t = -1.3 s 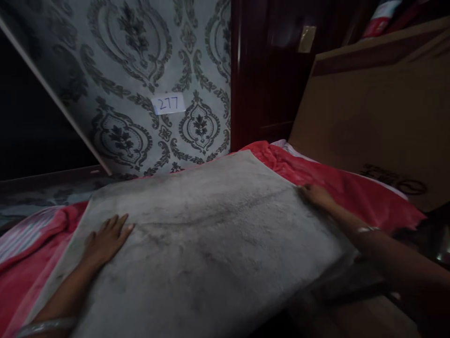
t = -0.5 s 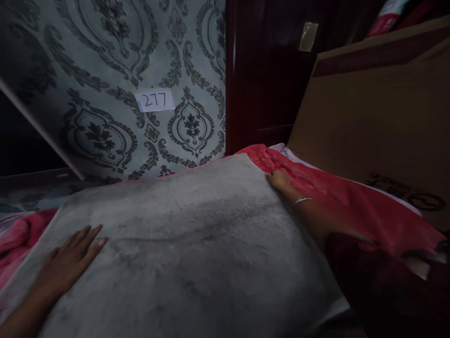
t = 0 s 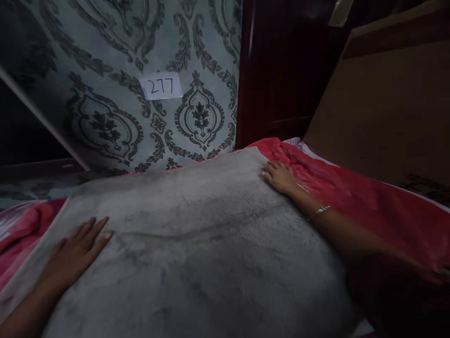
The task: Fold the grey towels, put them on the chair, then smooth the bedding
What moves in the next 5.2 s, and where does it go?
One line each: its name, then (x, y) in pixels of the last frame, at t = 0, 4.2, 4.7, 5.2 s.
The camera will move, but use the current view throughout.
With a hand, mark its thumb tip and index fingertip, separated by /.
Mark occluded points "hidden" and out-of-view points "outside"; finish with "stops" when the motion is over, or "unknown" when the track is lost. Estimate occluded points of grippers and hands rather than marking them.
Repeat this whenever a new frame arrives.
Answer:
grey towel: (193, 246) hidden (188, 246) (205, 257)

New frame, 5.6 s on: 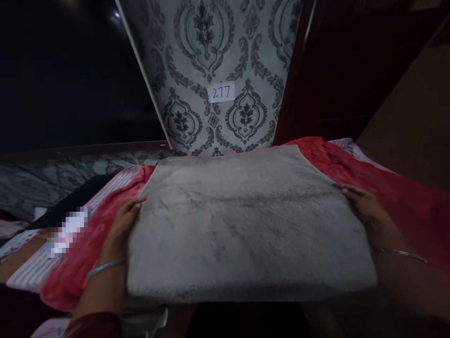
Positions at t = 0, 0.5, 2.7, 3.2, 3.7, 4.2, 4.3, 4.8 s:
grey towel: (239, 218) (233, 221) (238, 225) (232, 224) (232, 225) (224, 223) (224, 223) (228, 225)
left hand: (142, 205)/(144, 201) (139, 204)/(137, 200) (158, 201)/(157, 196) (192, 204)/(193, 206) (191, 200)/(191, 202) (183, 202)/(183, 201) (179, 202)/(180, 201) (171, 203)/(172, 203)

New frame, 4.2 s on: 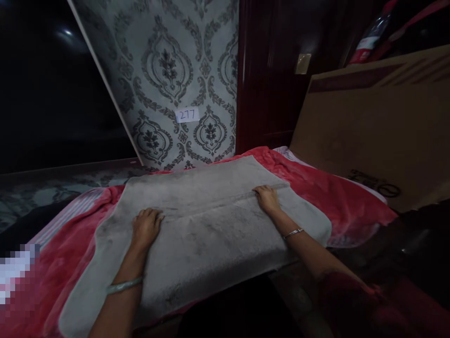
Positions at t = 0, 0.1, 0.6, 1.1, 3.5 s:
grey towel: (202, 227) (202, 228) (206, 228) (205, 230) (214, 218)
left hand: (160, 216)/(160, 215) (157, 216)/(157, 216) (148, 219)/(148, 219) (140, 219)/(142, 218) (89, 183)/(72, 187)
right hand: (258, 193)/(251, 191) (262, 192)/(256, 191) (264, 191)/(260, 190) (266, 190)/(261, 188) (283, 149)/(286, 148)

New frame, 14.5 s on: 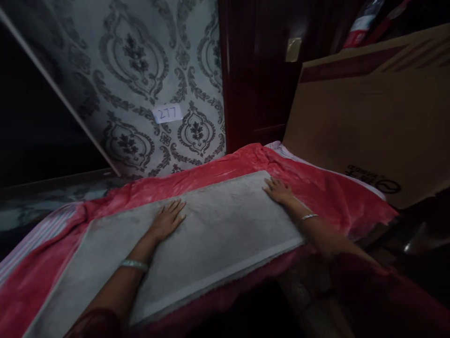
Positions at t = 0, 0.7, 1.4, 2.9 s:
left hand: (182, 216)/(183, 204) (99, 255)/(97, 244) (197, 293)/(200, 260) (197, 221)/(195, 208)
right hand: (262, 187)/(264, 180) (267, 201)/(267, 191) (224, 271)/(211, 254) (225, 229)/(221, 214)

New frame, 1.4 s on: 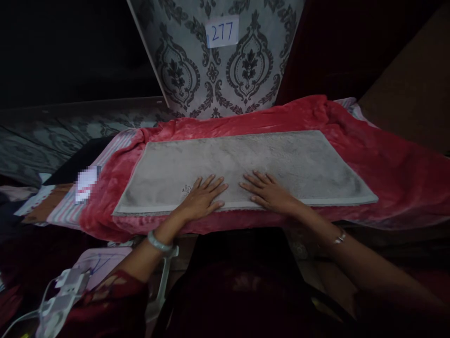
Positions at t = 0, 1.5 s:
left hand: (224, 205)/(228, 186) (230, 160)/(229, 148)
right hand: (248, 199)/(238, 186) (256, 171)/(254, 158)

